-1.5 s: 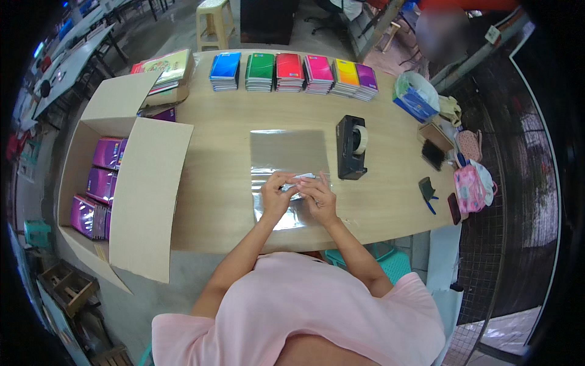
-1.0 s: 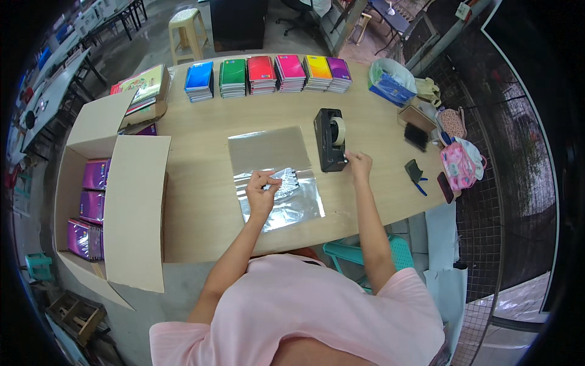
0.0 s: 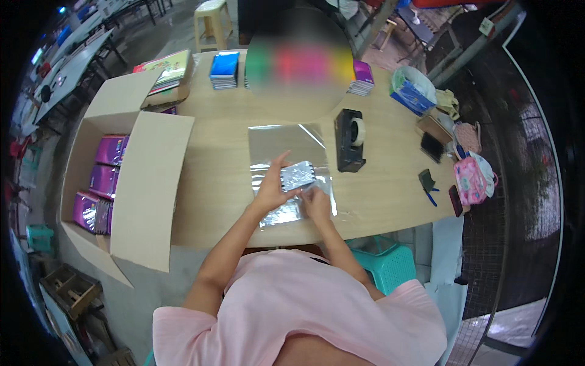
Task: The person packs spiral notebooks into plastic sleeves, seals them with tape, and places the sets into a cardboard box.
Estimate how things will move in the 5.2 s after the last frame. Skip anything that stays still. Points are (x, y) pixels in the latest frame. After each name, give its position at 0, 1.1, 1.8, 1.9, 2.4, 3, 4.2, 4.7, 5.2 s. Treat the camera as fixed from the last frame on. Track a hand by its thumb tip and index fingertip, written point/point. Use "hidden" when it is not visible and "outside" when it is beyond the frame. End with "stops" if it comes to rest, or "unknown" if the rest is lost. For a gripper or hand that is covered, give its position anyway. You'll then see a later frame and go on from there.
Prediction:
plastic-wrapped notebook set: (297, 176) (94, 177) stops
blue spiral notebook: (224, 65) (224, 65) (224, 65) (226, 65) (228, 64) (268, 110) (297, 129) (296, 120) (307, 142)
red spiral notebook: (288, 65) (288, 65) (288, 65) (288, 65) (287, 66) (274, 109) (278, 108) (273, 103) (301, 140)
green spiral notebook: (260, 65) (260, 65) (260, 65) (260, 65) (260, 65) (260, 65) (282, 135) (282, 125) (278, 116)
yellow spiral notebook: (344, 70) (344, 70) (344, 70) (344, 70) (344, 70) (344, 70) (344, 70) (350, 61) (285, 131)
left hand: (296, 189)/(287, 155) (229, 243)/(224, 222) (221, 70)/(208, 74) (220, 66)/(206, 69) (225, 64)/(218, 62) (261, 101)/(271, 100) (273, 128)/(283, 129) (272, 120)/(279, 119) (278, 126)/(291, 127)
right hand: (301, 194)/(309, 196) (103, 175)/(97, 158) (321, 190)/(307, 174) (317, 186)/(305, 172) (293, 68)/(301, 68) (272, 101)/(263, 93) (323, 81)/(324, 77) (347, 72)/(351, 69) (312, 117)/(296, 114)

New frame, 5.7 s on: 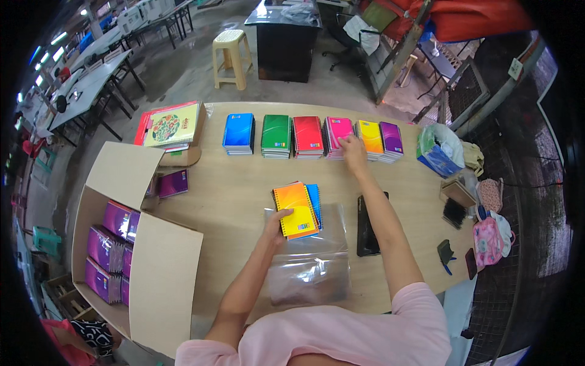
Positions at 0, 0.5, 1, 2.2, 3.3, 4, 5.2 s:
blue spiral notebook: (313, 203) (317, 195) (323, 206) (332, 284) (307, 281) (307, 277) (312, 264)
red spiral notebook: (285, 187) hidden hidden (316, 315) hidden hidden hidden
yellow spiral notebook: (295, 210) (293, 230) (301, 240) (306, 291) hidden hidden hidden
pink spiral notebook: (340, 132) (301, 203) (308, 216) (301, 294) hidden hidden hidden
purple spiral notebook: (391, 137) (391, 137) (390, 136) (298, 295) hidden hidden hidden
left hand: (294, 210)/(299, 205) (297, 211)/(300, 202) (304, 223)/(303, 212) (300, 294)/(306, 268) (310, 294)/(294, 253) (313, 289)/(301, 252) (284, 291)/(266, 257)
right hand: (349, 147)/(344, 138) (316, 226)/(314, 217) (394, 144)/(404, 150) (335, 291)/(327, 273) (303, 300)/(321, 258) (299, 279)/(320, 259) (298, 265)/(303, 239)

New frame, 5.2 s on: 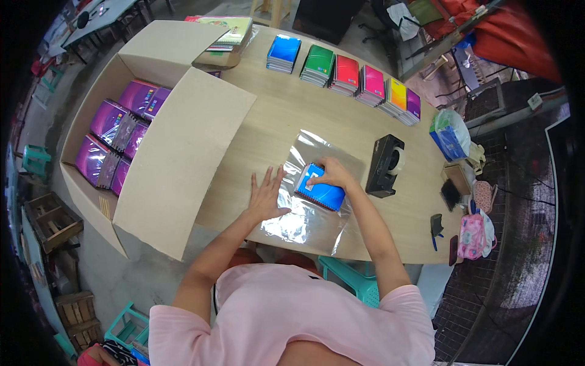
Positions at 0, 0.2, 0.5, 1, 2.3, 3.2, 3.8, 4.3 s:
left hand: (287, 210)/(280, 167) (288, 222)/(292, 200) (295, 217)/(294, 214) (299, 200)/(298, 197) (314, 229)/(328, 206) (313, 214)/(324, 203) (316, 209)/(318, 189) (290, 183)/(293, 172)
right hand: (308, 185)/(316, 163) (317, 175)/(329, 153) (308, 220)/(314, 208) (331, 223)/(333, 221) (338, 163)/(339, 161) (324, 192)/(320, 188) (317, 198)/(317, 192) (321, 209)/(322, 189)

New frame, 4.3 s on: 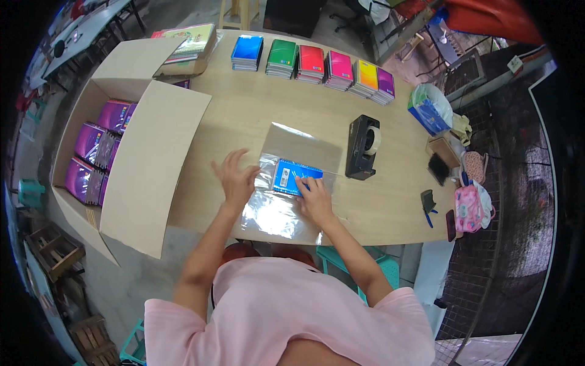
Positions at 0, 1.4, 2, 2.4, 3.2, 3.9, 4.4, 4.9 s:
clear plastic sleeve: (290, 181) (298, 182) (295, 181) (302, 167) (306, 172) (306, 168) (307, 170) (305, 174)
left hand: (267, 177)/(267, 165) (286, 194)/(289, 184) (270, 198)/(263, 179) (306, 200)/(284, 170) (274, 188)/(300, 176) (310, 191)/(311, 173) (308, 177)/(303, 166) (303, 178)/(303, 172)
right hand: (302, 199)/(300, 178) (353, 182)/(356, 174) (311, 197)/(330, 166) (300, 188)/(313, 161) (328, 175)/(328, 171) (306, 173)/(312, 133) (313, 163)/(315, 144) (335, 176)/(337, 167)

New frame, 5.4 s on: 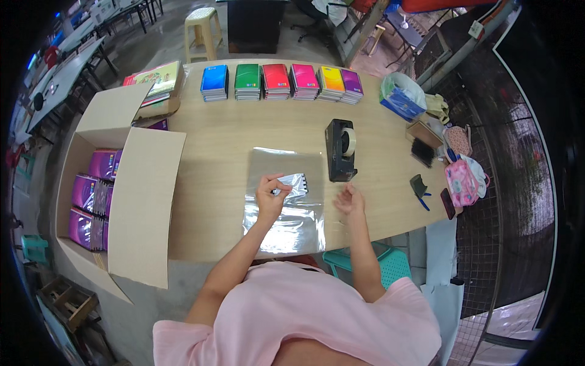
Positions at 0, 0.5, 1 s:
left hand: (290, 190)/(289, 188) (294, 191)/(289, 180) (292, 190)/(282, 148)
right hand: (349, 181)/(347, 185) (299, 192)/(301, 203) (300, 196)/(290, 189)

